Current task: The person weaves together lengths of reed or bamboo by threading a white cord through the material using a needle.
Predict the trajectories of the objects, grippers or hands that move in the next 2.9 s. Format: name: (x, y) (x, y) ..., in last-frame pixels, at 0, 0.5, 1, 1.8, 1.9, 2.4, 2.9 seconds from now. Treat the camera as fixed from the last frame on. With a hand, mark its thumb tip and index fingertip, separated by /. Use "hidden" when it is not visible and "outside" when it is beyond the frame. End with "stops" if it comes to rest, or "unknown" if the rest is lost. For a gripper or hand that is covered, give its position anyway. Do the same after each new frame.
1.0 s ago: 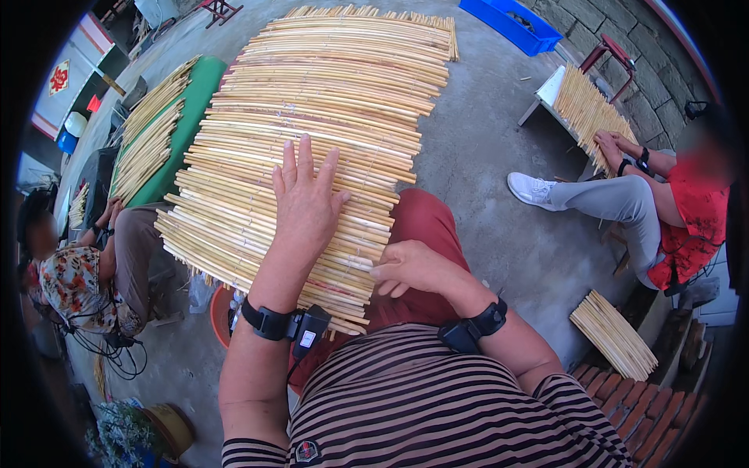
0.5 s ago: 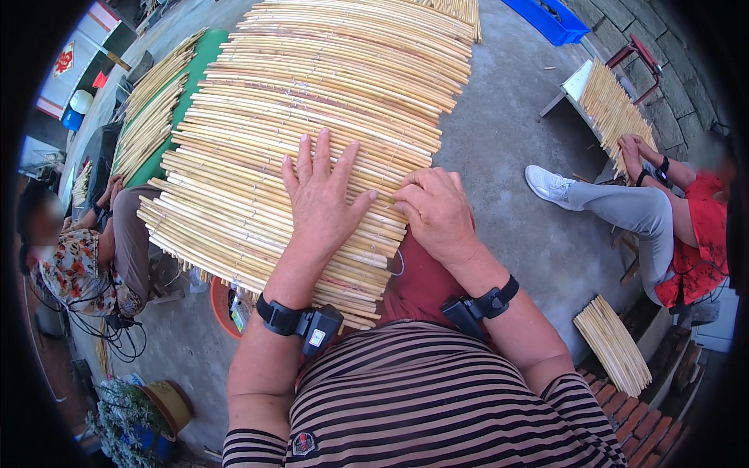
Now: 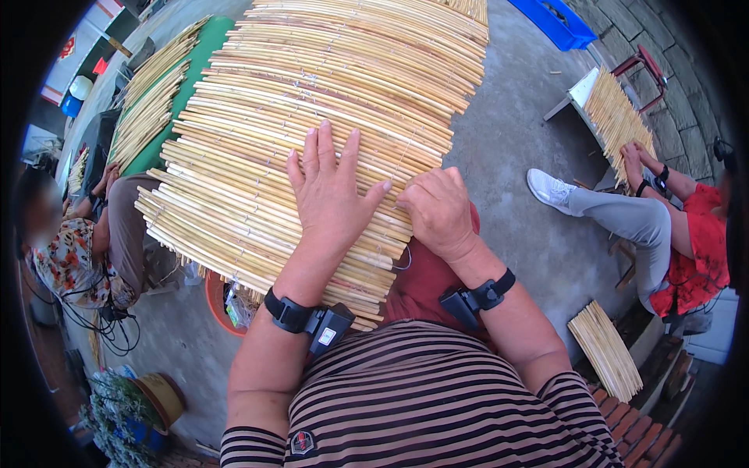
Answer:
metal needle: hidden hidden (532, 206) (430, 208) (425, 207) (402, 214) (404, 196)
white cord: (408, 260) (426, 246) (461, 218) hidden hidden hidden hidden
right hand: (405, 200)/(409, 203) (405, 201)/(408, 201) (565, 167)/(542, 156) (434, 229)/(436, 205) (421, 219)/(424, 208) (409, 233)/(406, 245) (413, 190)/(407, 204)

